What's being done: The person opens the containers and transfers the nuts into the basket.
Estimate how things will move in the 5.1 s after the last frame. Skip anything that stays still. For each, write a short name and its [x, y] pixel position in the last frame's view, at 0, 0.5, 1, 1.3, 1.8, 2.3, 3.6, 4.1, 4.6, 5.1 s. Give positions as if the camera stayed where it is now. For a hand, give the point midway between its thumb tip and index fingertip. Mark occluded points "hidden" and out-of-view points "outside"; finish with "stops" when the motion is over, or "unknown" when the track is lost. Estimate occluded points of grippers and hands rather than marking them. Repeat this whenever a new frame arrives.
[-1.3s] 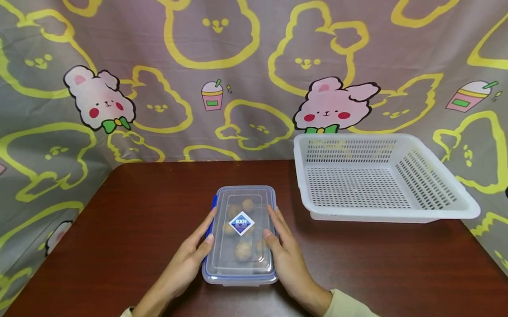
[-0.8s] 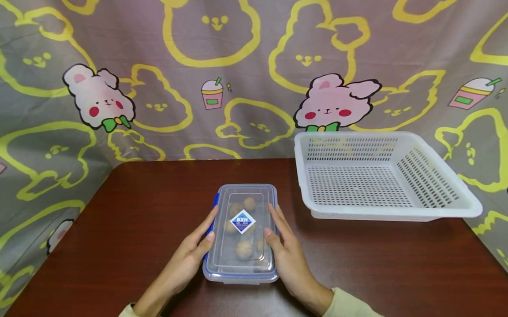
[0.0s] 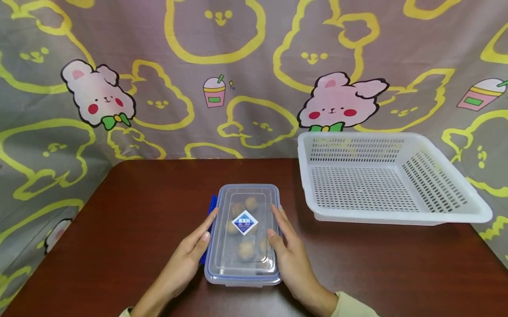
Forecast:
clear plastic lid with blue seal: [245, 231] [245, 231] [245, 231] [245, 231] [246, 231] [246, 231] [247, 221] [246, 207] [248, 202] [244, 207]
left hand: [214, 219] [211, 220] [213, 221] [214, 222] [217, 225] [217, 226] [214, 220] [206, 207] [207, 204] [196, 204]

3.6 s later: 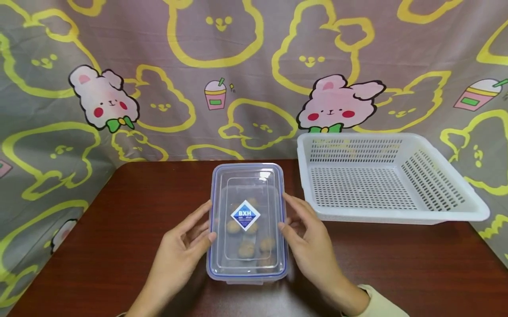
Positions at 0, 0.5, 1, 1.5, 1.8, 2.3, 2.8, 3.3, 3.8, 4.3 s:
clear plastic lid with blue seal: [247, 219] [245, 206] [247, 201] [244, 206] [234, 204] [222, 209] [209, 213] [172, 216] [153, 216] [157, 228]
left hand: [215, 218] [207, 205] [207, 203] [197, 203] [189, 200] [182, 206] [169, 209] [133, 214] [114, 215] [127, 223]
right hand: [280, 209] [283, 198] [284, 199] [282, 204] [275, 204] [264, 211] [248, 211] [209, 208] [183, 209] [176, 218]

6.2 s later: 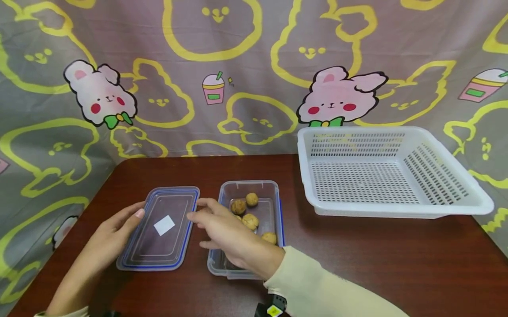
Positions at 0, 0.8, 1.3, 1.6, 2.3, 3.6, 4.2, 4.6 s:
pale walnut: [247, 246] [247, 246] [247, 246] [247, 246] [238, 249] [226, 260] [229, 249] [237, 218]
left hand: [142, 207] [195, 222] [218, 240] [222, 244] stops
right hand: [188, 209] [241, 217] [243, 228] [239, 234] [233, 247] [228, 264] [228, 252] [236, 219]

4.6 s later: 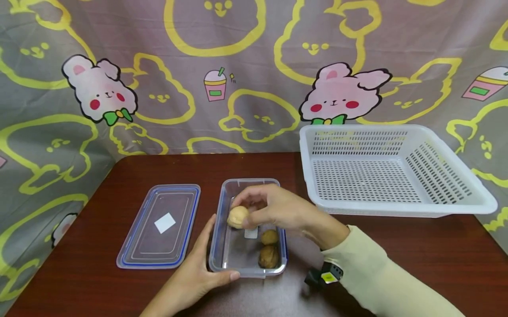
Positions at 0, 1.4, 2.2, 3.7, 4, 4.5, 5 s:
pale walnut: [238, 217] [326, 136] [319, 157] [317, 164] stops
right hand: [237, 217] [326, 133] [318, 156] [318, 147] [313, 141] [285, 159] [255, 190]

